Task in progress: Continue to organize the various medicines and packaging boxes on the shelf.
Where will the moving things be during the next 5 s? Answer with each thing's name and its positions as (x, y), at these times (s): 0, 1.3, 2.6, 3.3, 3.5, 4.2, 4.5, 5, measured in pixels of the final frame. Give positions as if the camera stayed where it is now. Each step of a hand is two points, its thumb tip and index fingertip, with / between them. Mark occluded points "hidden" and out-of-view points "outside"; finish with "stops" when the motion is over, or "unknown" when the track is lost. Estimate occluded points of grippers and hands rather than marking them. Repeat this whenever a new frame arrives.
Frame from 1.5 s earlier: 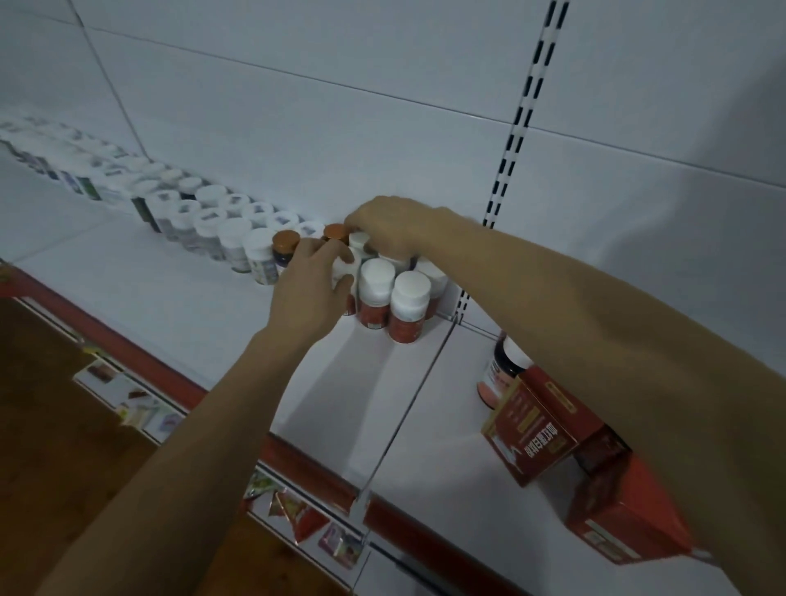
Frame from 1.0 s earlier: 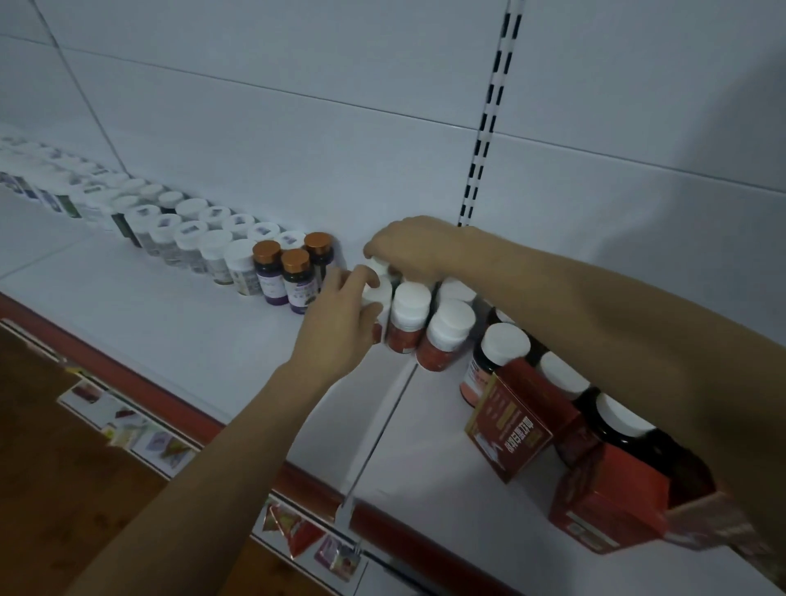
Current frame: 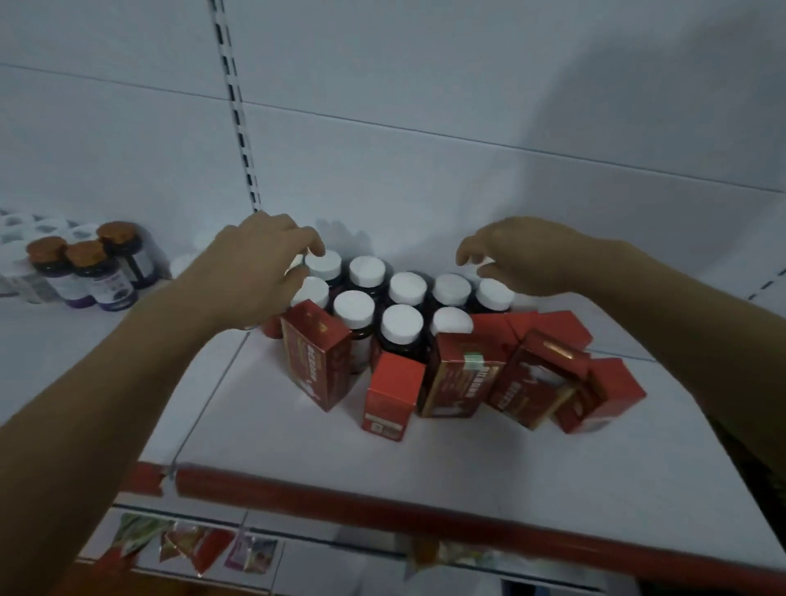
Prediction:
small bright red cartoon box: (393, 396) (119, 266) (95, 315) (123, 287) stops
small bright red cartoon box: (495, 331) (265, 195) (155, 239) (155, 239) (155, 239) (155, 239) (155, 239) hidden
small bright red cartoon box: (526, 323) (526, 323) (526, 323) (526, 323) (526, 323) (526, 323) (526, 323) (544, 325)
small bright red cartoon box: (564, 328) (564, 328) (564, 328) (564, 328) (564, 328) (564, 328) (564, 328) (592, 329)
left hand: (305, 265)/(319, 253) (92, 226)/(134, 212) (89, 338)/(82, 294) (110, 342)/(131, 319) (119, 350)/(160, 315) (238, 266)/(248, 265) (404, 282)/(407, 275) (546, 330)/(547, 307)
right hand: (480, 271)/(462, 262) (257, 153)/(245, 157) (63, 326)/(44, 287) (104, 278)/(123, 251) (104, 279)/(121, 257) (365, 250)/(364, 239) (507, 272)/(504, 263) (574, 352)/(569, 330)

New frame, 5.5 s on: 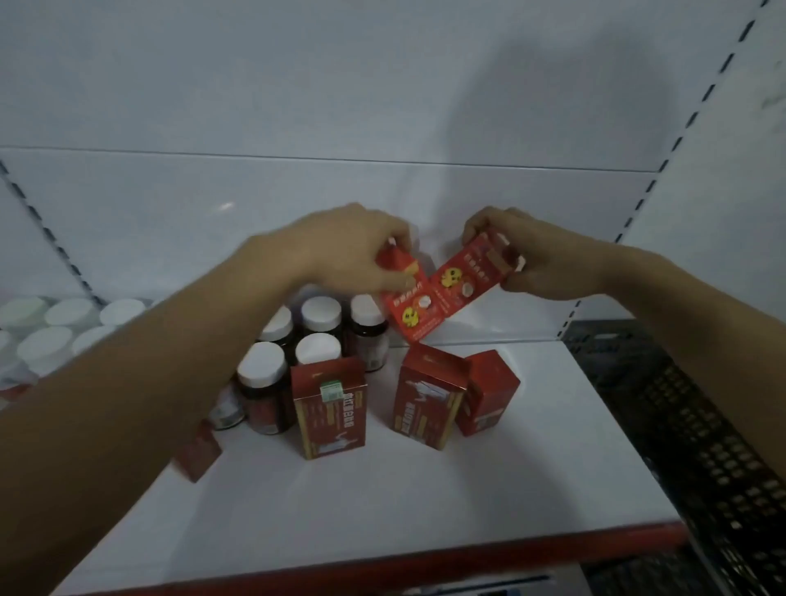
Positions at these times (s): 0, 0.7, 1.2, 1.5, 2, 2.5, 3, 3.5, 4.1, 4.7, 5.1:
small bright red cartoon box: (410, 297) outside outside outside outside outside outside outside outside outside outside
small bright red cartoon box: (470, 273) outside outside outside outside outside stops
small white bottle with red label: outside outside outside outside outside outside (22, 379) (24, 370) stops
left hand: (416, 282)/(410, 254) outside outside outside outside outside outside outside outside outside (275, 308)/(286, 274)
right hand: (502, 281)/(468, 240) (5, 241)/outside outside outside outside outside (14, 383)/outside (2, 321)/(2, 311) (8, 307)/outside (186, 317)/(187, 302) (437, 325)/(432, 314)

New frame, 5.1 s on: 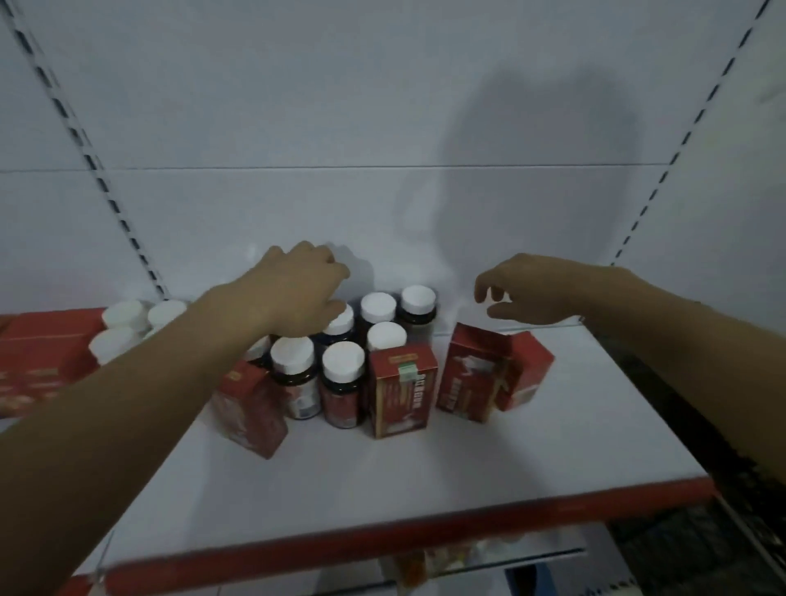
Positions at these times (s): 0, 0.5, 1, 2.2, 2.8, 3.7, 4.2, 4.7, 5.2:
small bright red cartoon box: (524, 370) (529, 365) (458, 253) (100, 307) (111, 323) (87, 320) stops
dark red gold-trimmed box: (472, 374) (471, 368) (345, 270) (38, 422) (45, 419) (43, 420) (54, 415) (63, 412) (75, 410)
small white bottle with red label: (114, 348) (114, 348) (114, 348) (114, 348) (114, 348) outside outside stops
small white bottle with red label: (161, 368) (161, 368) (161, 368) (161, 368) (161, 368) (161, 368) (135, 363) (118, 362) (118, 362)
small white bottle with red label: (199, 366) (199, 366) (199, 366) (199, 366) (199, 366) (199, 366) (199, 366) (204, 362) (176, 380)
small white bottle with red label: (167, 315) (167, 315) hidden hidden hidden hidden hidden (176, 343) (161, 339)
left hand: (346, 298)/(348, 270) (494, 356)/(481, 333) (334, 266)/(324, 232) (29, 399)/(19, 349) (40, 406)/(21, 351) (36, 420)/(22, 359) (48, 416)/(36, 356) (59, 412)/(48, 353) (71, 411)/(60, 351)
right hand: (484, 310)/(477, 301) (525, 376)/(519, 337) (467, 241)/(467, 219) (106, 307)/(84, 275) (115, 318)/(118, 296) (85, 364)/(81, 314) (143, 364)/(116, 332) (210, 370)/(189, 341) (160, 360)/(168, 328)

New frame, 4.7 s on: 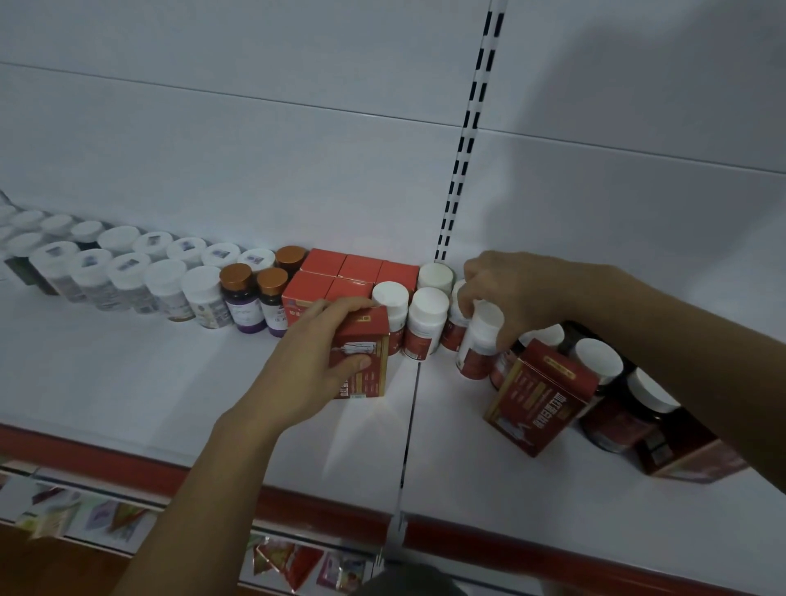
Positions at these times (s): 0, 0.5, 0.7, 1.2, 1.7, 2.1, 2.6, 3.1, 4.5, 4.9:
dark red gold-trimmed box: (360, 354) (369, 355) (370, 355) (374, 356) (373, 356) (371, 356) (372, 355) (373, 356) (462, 367) (470, 369)
small white bottle with red label: (480, 340) (470, 355) (478, 365) (474, 366) (473, 377) (466, 380) (459, 342) (462, 330) (477, 309) (477, 309)
small white bottle with red label: (458, 315) (464, 310) (464, 319) (468, 296) (468, 296) (468, 296) (470, 291) (471, 286) (479, 284) (479, 284)
left hand: (368, 356)/(371, 299) (377, 358)/(379, 299) (379, 357)/(379, 301) (383, 359)/(383, 302) (383, 359)/(383, 301) (382, 359)/(383, 301) (383, 361)/(383, 302) (380, 362)/(383, 304) (472, 377)/(481, 319) (479, 379)/(485, 320)
right hand: (491, 351)/(465, 315) (460, 331)/(465, 300) (466, 359)/(465, 314) (475, 364)/(465, 327) (470, 374)/(471, 340) (465, 389)/(446, 343) (461, 352)/(448, 314) (461, 335)/(456, 276) (539, 292)/(534, 273) (525, 349)/(516, 318)

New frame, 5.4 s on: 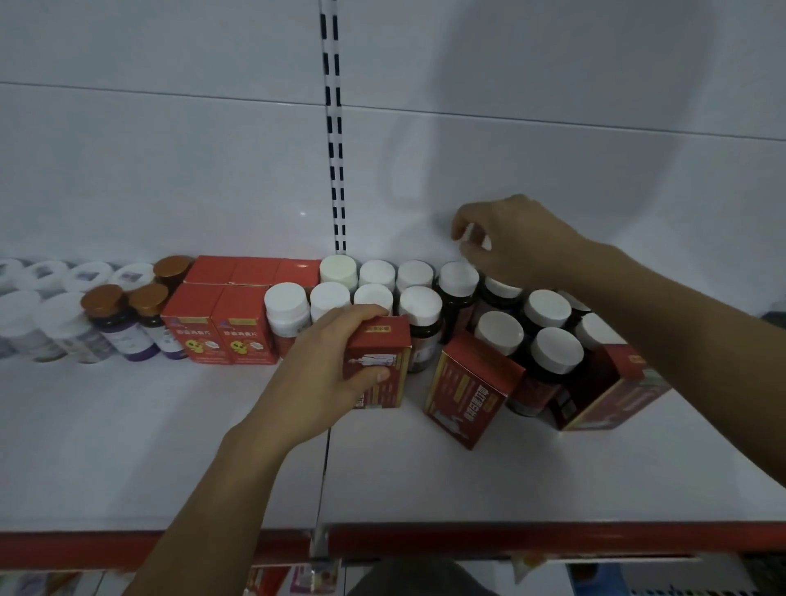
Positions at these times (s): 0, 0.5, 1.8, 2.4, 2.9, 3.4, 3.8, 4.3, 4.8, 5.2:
dark red gold-trimmed box: (377, 362) (394, 310) (467, 262) (480, 264) (540, 243) (529, 256) (529, 260) (596, 251) (539, 240) (580, 240)
dark bottle with white cap: (545, 370) (545, 370) (545, 370) (545, 370) (545, 370) (545, 370) (545, 370) (545, 370) (566, 390) (652, 310)
dark bottle with white cap: (598, 332) (598, 332) (598, 332) (598, 332) (598, 332) (598, 332) (596, 327) (658, 333) stops
dark bottle with white cap: hidden hidden hidden hidden (556, 295) (549, 291) (544, 282) stops
dark bottle with white cap: (622, 292) (622, 292) (622, 292) (622, 292) (622, 292) (613, 296) (606, 299) (598, 302) (613, 289) (613, 289)
left hand: (390, 370)/(387, 308) (411, 316)/(399, 253) (485, 267)/(465, 208) (501, 268)/(477, 210) (559, 245)/(549, 189) (549, 257)/(529, 204) (546, 260)/(531, 206) (623, 262)/(600, 198) (576, 262)/(552, 194) (601, 268)/(601, 204)
right hand: (461, 244)/(456, 237) (503, 350)/(468, 327) (532, 313)/(538, 277) (514, 329)/(528, 299) (569, 305)/(544, 279) (579, 294)/(589, 284) (560, 308)/(579, 299) (610, 301)/(602, 272) (570, 380)/(547, 348) (639, 275)/(621, 250)

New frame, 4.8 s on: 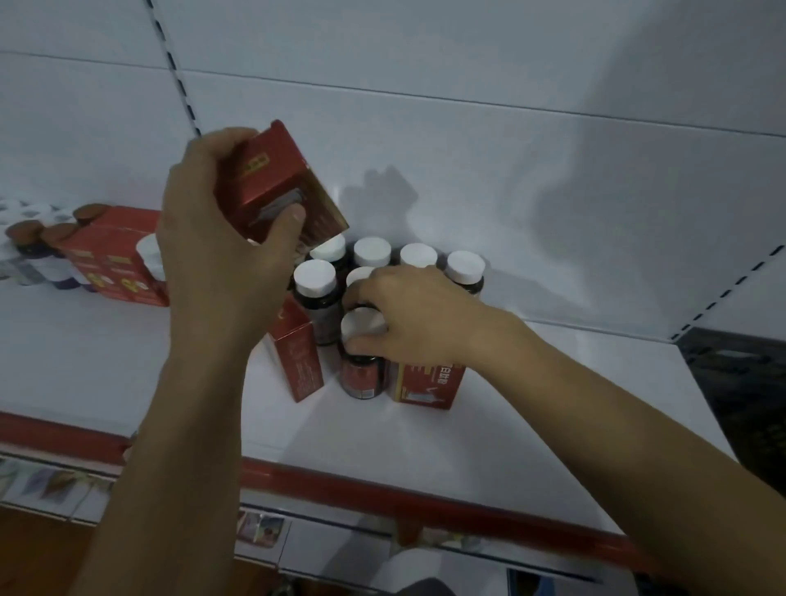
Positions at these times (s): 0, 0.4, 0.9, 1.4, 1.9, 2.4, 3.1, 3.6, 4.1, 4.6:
dark red gold-trimmed box: (296, 350) (296, 350) (296, 350) (296, 350) (296, 350) (296, 350) (296, 350) (319, 351) (439, 362) (432, 358)
dark red box with green seal: (430, 382) (430, 382) (430, 382) (430, 382) (430, 382) (430, 361) (509, 283) (543, 269) (534, 315) (508, 307)
dark red gold-trimmed box: (280, 190) (296, 189) (367, 212) (432, 222) (547, 264) (509, 287) (518, 258) stops
dark bottle with white cap: (362, 351) (378, 266) (476, 291) (491, 324) stops
left hand: (295, 210)/(254, 141) (300, 214)/(260, 146) (376, 213)/(347, 153) (433, 217)/(420, 160) (463, 294)/(475, 250) (428, 365)/(447, 300) (439, 298)/(422, 203) (347, 341)/(339, 277) (481, 374)/(474, 313) (456, 387)/(467, 311)
right hand: (348, 338)/(353, 310) (381, 233)/(383, 211) (461, 276)/(465, 254) (500, 278)/(513, 233) (557, 278)/(574, 251) (517, 305)/(549, 301) (519, 322)/(544, 290) (569, 288)/(570, 280) (561, 309)/(570, 281) (501, 323)/(531, 284)

